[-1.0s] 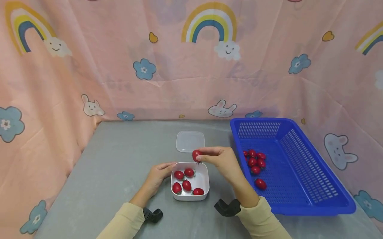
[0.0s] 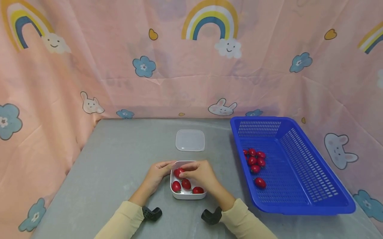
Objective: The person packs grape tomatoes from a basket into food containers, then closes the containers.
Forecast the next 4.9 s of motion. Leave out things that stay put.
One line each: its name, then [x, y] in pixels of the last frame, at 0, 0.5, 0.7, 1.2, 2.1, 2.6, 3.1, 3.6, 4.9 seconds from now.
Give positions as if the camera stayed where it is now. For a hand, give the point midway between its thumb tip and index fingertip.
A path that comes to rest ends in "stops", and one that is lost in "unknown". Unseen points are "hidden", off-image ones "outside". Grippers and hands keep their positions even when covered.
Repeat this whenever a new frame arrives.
right hand: [186, 171] [183, 173] [183, 174] [185, 169] [210, 142] [234, 128] [253, 128] [259, 130] [266, 143]

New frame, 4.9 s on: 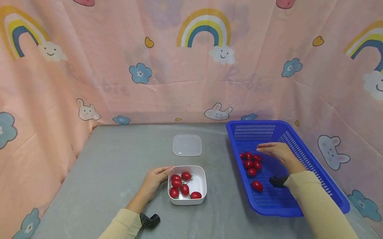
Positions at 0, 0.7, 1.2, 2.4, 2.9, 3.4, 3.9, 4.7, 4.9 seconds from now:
red grape tomato: [257, 158] [257, 157] [257, 154] [217, 143] [194, 159] [184, 169] [178, 173] stops
right hand: [262, 146] [261, 154] [261, 151] [223, 140] [200, 156] [189, 166] [184, 171] [187, 166] [191, 158]

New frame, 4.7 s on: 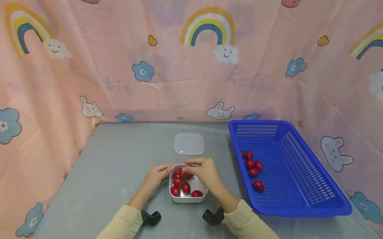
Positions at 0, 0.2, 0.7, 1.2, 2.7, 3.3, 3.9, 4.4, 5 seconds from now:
red grape tomato: [249, 155] [249, 155] [249, 155] [249, 155] [249, 155] [249, 154] [251, 149] [248, 139] [239, 141]
right hand: [189, 165] [193, 157] [210, 147] [234, 135] [254, 145] [254, 152] [256, 148] [254, 136] [246, 138]

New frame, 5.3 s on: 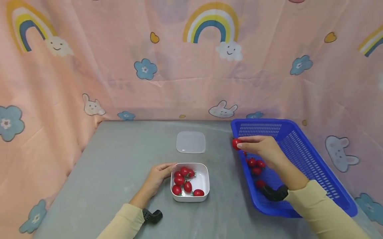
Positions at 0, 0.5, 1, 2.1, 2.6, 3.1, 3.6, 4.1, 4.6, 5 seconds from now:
red grape tomato: [236, 144] [217, 150] [200, 151] [184, 171] [183, 173] stops
right hand: [242, 141] [224, 146] [208, 149] [189, 169] [189, 172] [189, 172] [196, 162] [218, 137] [240, 130] [247, 129]

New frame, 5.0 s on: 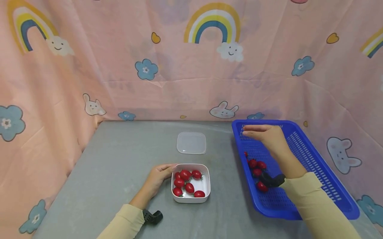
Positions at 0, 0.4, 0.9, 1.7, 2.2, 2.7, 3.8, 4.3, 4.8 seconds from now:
red grape tomato: [246, 155] [246, 155] [246, 155] hidden hidden [247, 135] [211, 151] [197, 163] [192, 171]
right hand: [248, 130] [251, 134] [251, 141] [249, 149] [248, 149] [251, 132] [217, 149] [204, 160] [196, 169]

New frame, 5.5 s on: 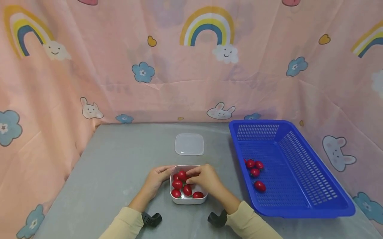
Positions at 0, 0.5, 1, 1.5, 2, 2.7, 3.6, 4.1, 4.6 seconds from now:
red grape tomato: [259, 165] [259, 165] [259, 165] [259, 165] [259, 165] [259, 165] [259, 164] [259, 158] [250, 142]
right hand: [192, 178] [198, 163] [224, 145] [245, 140] [256, 144] [262, 151] [262, 162] [262, 156] [254, 139]

